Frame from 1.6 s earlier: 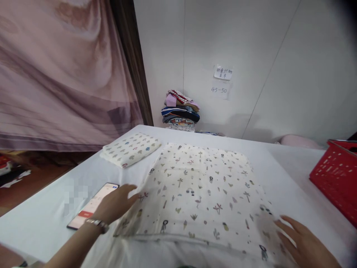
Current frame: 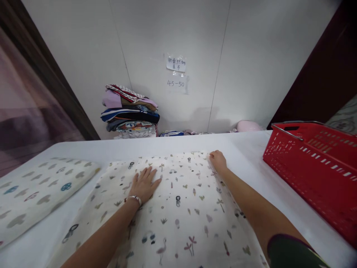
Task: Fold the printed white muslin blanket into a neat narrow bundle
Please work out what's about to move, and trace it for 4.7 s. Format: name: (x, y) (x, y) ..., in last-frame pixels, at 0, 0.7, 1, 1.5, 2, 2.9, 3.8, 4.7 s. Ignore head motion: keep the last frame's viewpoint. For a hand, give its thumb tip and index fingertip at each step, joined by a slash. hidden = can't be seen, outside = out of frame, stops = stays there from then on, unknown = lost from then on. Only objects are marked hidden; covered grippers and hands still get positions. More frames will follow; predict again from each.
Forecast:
right hand: (211, 158)/(209, 157) (212, 154)/(211, 155) (211, 157)/(209, 157) (211, 155)/(209, 155) (210, 154)/(209, 153) (210, 155)/(208, 155) (201, 158)/(200, 156) (208, 154)/(208, 150)

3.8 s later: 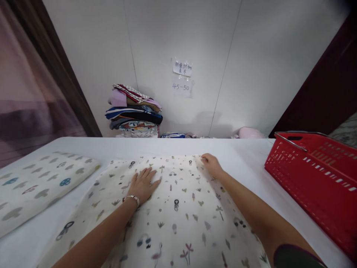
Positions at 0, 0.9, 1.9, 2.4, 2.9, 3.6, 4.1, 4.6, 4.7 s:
printed white muslin blanket: (167, 210) (166, 210) (154, 215) (154, 215) (153, 218) (153, 216) (155, 211) stops
right hand: (202, 162)/(201, 161) (209, 159)/(209, 154) (200, 178)/(198, 171) (202, 176)/(201, 175) (201, 181)/(196, 180) (201, 183)/(196, 180) (200, 184)/(195, 180) (213, 165)/(210, 165) (214, 161)/(214, 163)

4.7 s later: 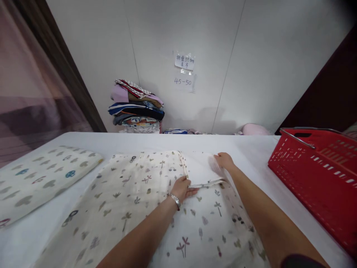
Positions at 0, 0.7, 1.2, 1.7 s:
printed white muslin blanket: (155, 203) (151, 209) (149, 213) (144, 218)
right hand: (214, 157)/(215, 158) (205, 172)/(200, 172) (202, 182)/(194, 180) (199, 185)/(193, 178)

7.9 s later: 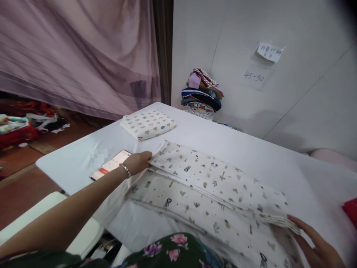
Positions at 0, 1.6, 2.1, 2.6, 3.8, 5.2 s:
printed white muslin blanket: (212, 190) (212, 141) (241, 116) (223, 166) (222, 176) (219, 178)
right hand: (295, 232)/(290, 217) (341, 111)/(350, 105) outside (307, 256)/(300, 242) (247, 234)/(237, 217) (218, 207)/(214, 202)

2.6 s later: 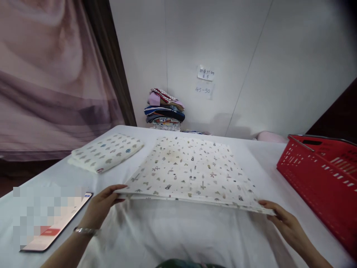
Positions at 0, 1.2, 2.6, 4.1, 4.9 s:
printed white muslin blanket: (192, 170) (194, 179) (191, 182) (190, 183) (191, 185)
left hand: (124, 194)/(126, 189) (162, 212)/(166, 208) (175, 210)/(180, 208) (182, 222)/(183, 221) (181, 222)/(182, 220)
right hand: (265, 216)/(260, 208) (225, 222)/(215, 212) (196, 210)/(193, 207) (196, 224)/(189, 218) (196, 224)/(192, 220)

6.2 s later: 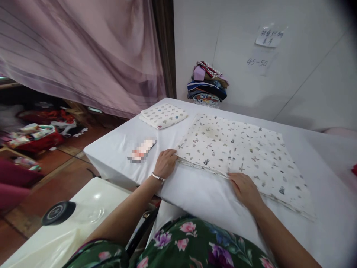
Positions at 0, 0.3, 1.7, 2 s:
printed white muslin blanket: (239, 152) (238, 151) (221, 145) (221, 145)
right hand: (232, 181)/(228, 178) (231, 180)/(227, 173) (305, 203)/(311, 212) (306, 202)/(312, 206)

